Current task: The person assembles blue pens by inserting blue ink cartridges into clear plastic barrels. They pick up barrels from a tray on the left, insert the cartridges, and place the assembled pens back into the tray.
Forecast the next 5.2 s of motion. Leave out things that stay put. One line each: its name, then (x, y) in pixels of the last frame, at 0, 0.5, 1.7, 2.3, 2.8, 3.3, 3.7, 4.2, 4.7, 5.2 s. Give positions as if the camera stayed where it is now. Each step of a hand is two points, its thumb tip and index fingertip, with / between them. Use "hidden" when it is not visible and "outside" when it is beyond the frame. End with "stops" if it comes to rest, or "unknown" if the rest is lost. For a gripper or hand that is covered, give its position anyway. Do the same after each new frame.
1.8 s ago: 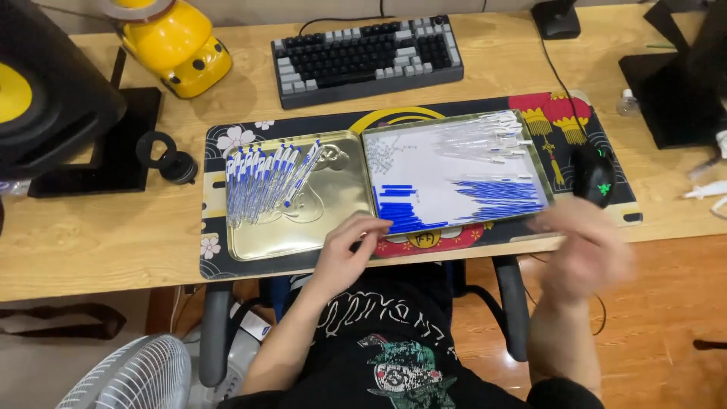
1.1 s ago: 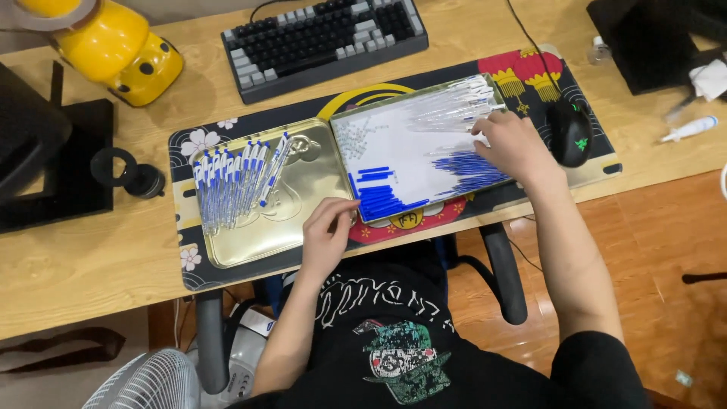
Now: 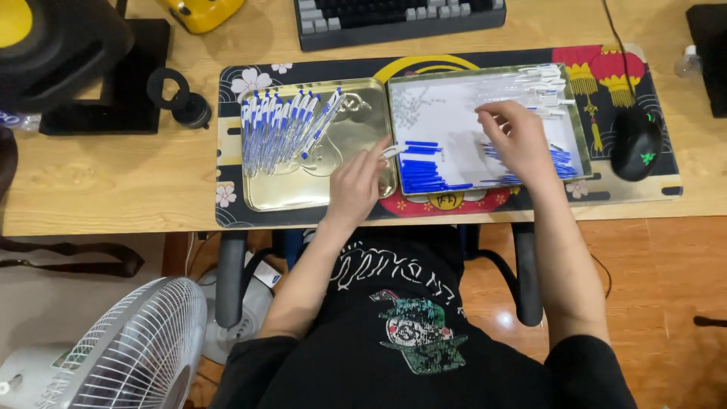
clear pen barrel with white clip: (381, 157) (388, 161) (391, 182) (379, 156) (389, 155) (399, 162) (399, 163) (387, 159) (372, 158) (386, 161)
thin blue ink cartridge: hidden hidden hidden hidden (515, 151) (458, 156) (429, 157) hidden hidden hidden
left hand: (388, 169)/(393, 146) (396, 167)/(398, 148) (417, 184)/(385, 197) (396, 162)/(384, 158) (397, 160)/(391, 149) (407, 167)/(403, 153) (406, 169)/(404, 155) (394, 166)/(390, 151) (389, 162)/(386, 146) (393, 167)/(391, 151)
right hand: (472, 125)/(469, 118) (448, 157)/(443, 148) (434, 178)/(426, 163) (527, 165)/(526, 159) (504, 156)/(506, 148) (450, 160)/(447, 157) (431, 160)/(427, 159) (430, 147)/(427, 143) (443, 145)/(438, 139) (438, 152)/(429, 148)

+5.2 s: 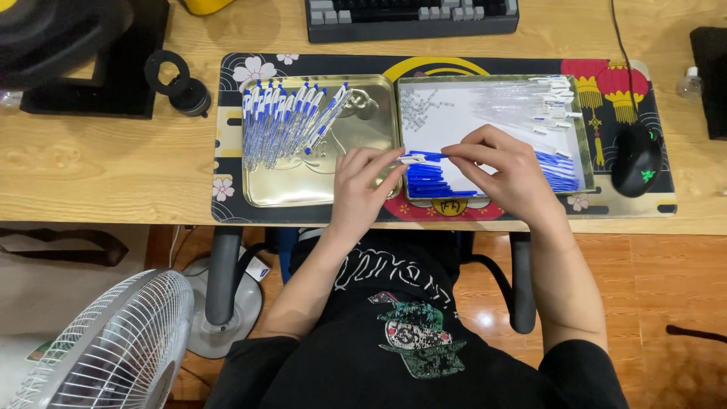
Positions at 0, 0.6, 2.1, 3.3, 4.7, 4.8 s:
clear pen barrel with white clip: (398, 161) (398, 164) (397, 171) (388, 168) (363, 102) (359, 106)
left hand: (404, 168)/(404, 152) (410, 172)/(397, 140) (410, 181)/(399, 167) (404, 176)/(398, 162) (379, 149)/(369, 139) (376, 147)/(366, 135)
right hand: (454, 156)/(445, 152) (452, 165)/(448, 141) (532, 167)/(541, 110) (517, 184)/(521, 117) (504, 136)/(509, 127) (507, 134)/(512, 127)

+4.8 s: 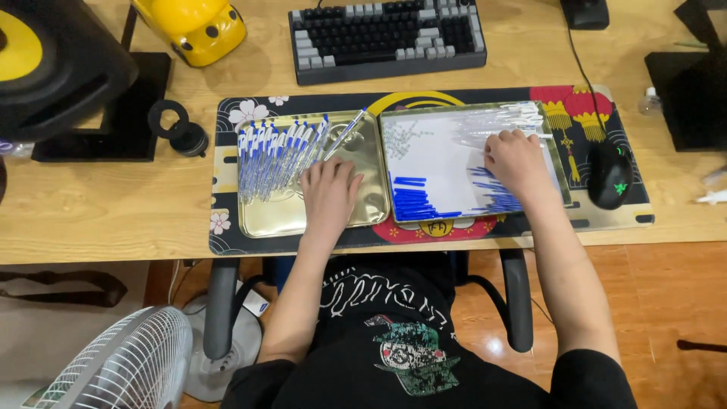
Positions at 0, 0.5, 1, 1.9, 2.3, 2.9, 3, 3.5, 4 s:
clear pen barrel with white clip: hidden (435, 179) (356, 177) (376, 200) (390, 201) (393, 199) (390, 200) (387, 196) (384, 200)
thin blue ink cartridge: hidden hidden hidden hidden hidden hidden hidden (505, 178) (463, 172)
small metal spring: hidden hidden hidden (437, 153) (422, 182) hidden hidden hidden hidden
left hand: (362, 175)/(352, 165) (385, 183)/(393, 177) (359, 178)/(351, 158) (392, 201)/(393, 182) (395, 206)/(401, 190) (397, 205)/(404, 189) (395, 206)/(402, 188) (389, 204)/(395, 188) (390, 207)/(395, 191)
right hand: (486, 157)/(489, 150) (433, 200)/(429, 192) (428, 153)/(420, 141) (438, 152)/(436, 148) (425, 181)/(422, 175) (497, 194)/(496, 191) (495, 194)/(498, 194) (495, 184)/(498, 176) (458, 176)/(462, 163)

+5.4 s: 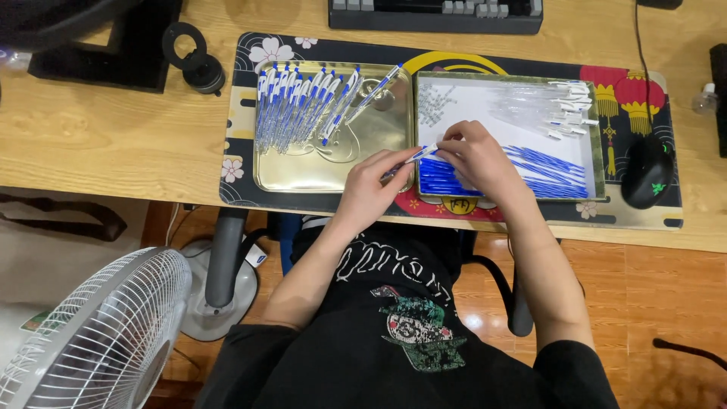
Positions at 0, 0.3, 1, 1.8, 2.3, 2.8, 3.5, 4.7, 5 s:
clear pen barrel with white clip: (402, 165) (400, 165) (405, 163) (413, 175) (417, 174) (422, 176) (425, 182) (391, 169) (416, 185)
blue pen plunger: hidden (441, 155) (436, 170) (471, 154) (469, 161) (463, 163) hidden hidden hidden
left hand: (411, 168)/(420, 153) (410, 166)/(418, 151) (414, 167)/(421, 151) (419, 176)/(431, 161) (421, 178)/(431, 161) (425, 181)/(438, 163) (427, 192)/(438, 170) (402, 181)/(401, 130) (423, 200)/(430, 169)
right hand: (441, 148)/(440, 143) (445, 158)/(443, 148) (424, 171)/(420, 161) (457, 159)/(463, 148) (457, 164)/(462, 157) (449, 172)/(450, 156) (509, 200)/(515, 128) (565, 183)/(574, 134) (525, 200)/(528, 133)

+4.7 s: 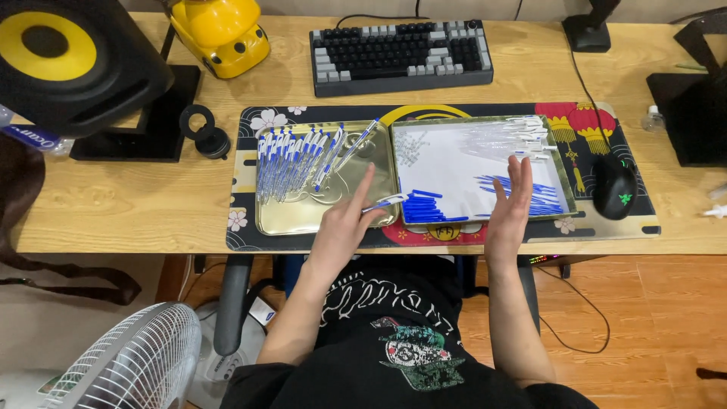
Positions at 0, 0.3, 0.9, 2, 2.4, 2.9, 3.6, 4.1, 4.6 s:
clear pen barrel with white clip: (374, 206) (401, 219) (397, 216) (363, 156) (378, 163) (359, 160) hidden hidden hidden
clear pen barrel with white clip: hidden hidden hidden hidden hidden (501, 150) (386, 168) (353, 182) (357, 183)
left hand: (385, 215)/(377, 172) (408, 232)/(410, 203) (403, 226)/(406, 209) (373, 158)/(349, 131) (364, 162)/(359, 145) (372, 172)/(368, 165) (388, 195)/(385, 175) (359, 178)/(364, 173) (361, 179)/(363, 171)
right hand: (524, 201)/(526, 160) (490, 219)/(488, 164) (493, 211)/(490, 160) (493, 199)/(497, 159) (504, 164)/(508, 145) (513, 158)/(514, 149) (444, 153)/(440, 146) (421, 160)/(414, 156) (435, 150)/(430, 143)

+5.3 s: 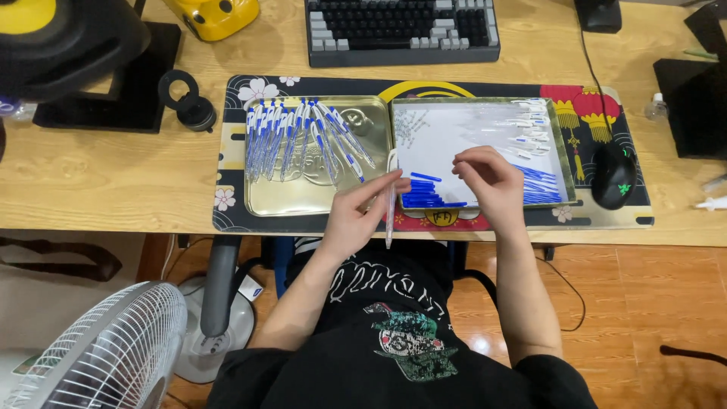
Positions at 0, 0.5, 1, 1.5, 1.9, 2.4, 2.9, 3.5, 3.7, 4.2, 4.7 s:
clear pen barrel with white clip: (391, 199) (420, 205) (443, 207) (439, 205) (430, 204) (424, 196) (422, 196) (395, 179) (386, 177) (396, 183) (399, 182)
thin blue ink cartridge: hidden hidden hidden hidden hidden hidden hidden (465, 157) (460, 177) (470, 161) (455, 165)
small metal spring: (456, 166) (447, 195) (457, 196) (457, 196) (448, 195) hidden hidden hidden hidden hidden hidden
left hand: (393, 193)/(401, 173) (419, 213)/(428, 186) (431, 215)/(452, 203) (430, 210)/(449, 197) (417, 210)/(435, 197) (415, 210)/(433, 193) (415, 208)/(432, 187) (389, 187)/(399, 173) (381, 184)/(393, 170) (390, 189)/(400, 177) (393, 190)/(403, 176)
right hand: (457, 168)/(455, 160) (451, 196)/(457, 190) (457, 197)/(462, 191) (458, 199)/(462, 192) (450, 194)/(454, 187) (454, 189)/(455, 176) (505, 180)/(511, 176) (465, 165)/(461, 157) (454, 178)/(448, 170) (471, 159)/(474, 155) (447, 164)/(452, 157)

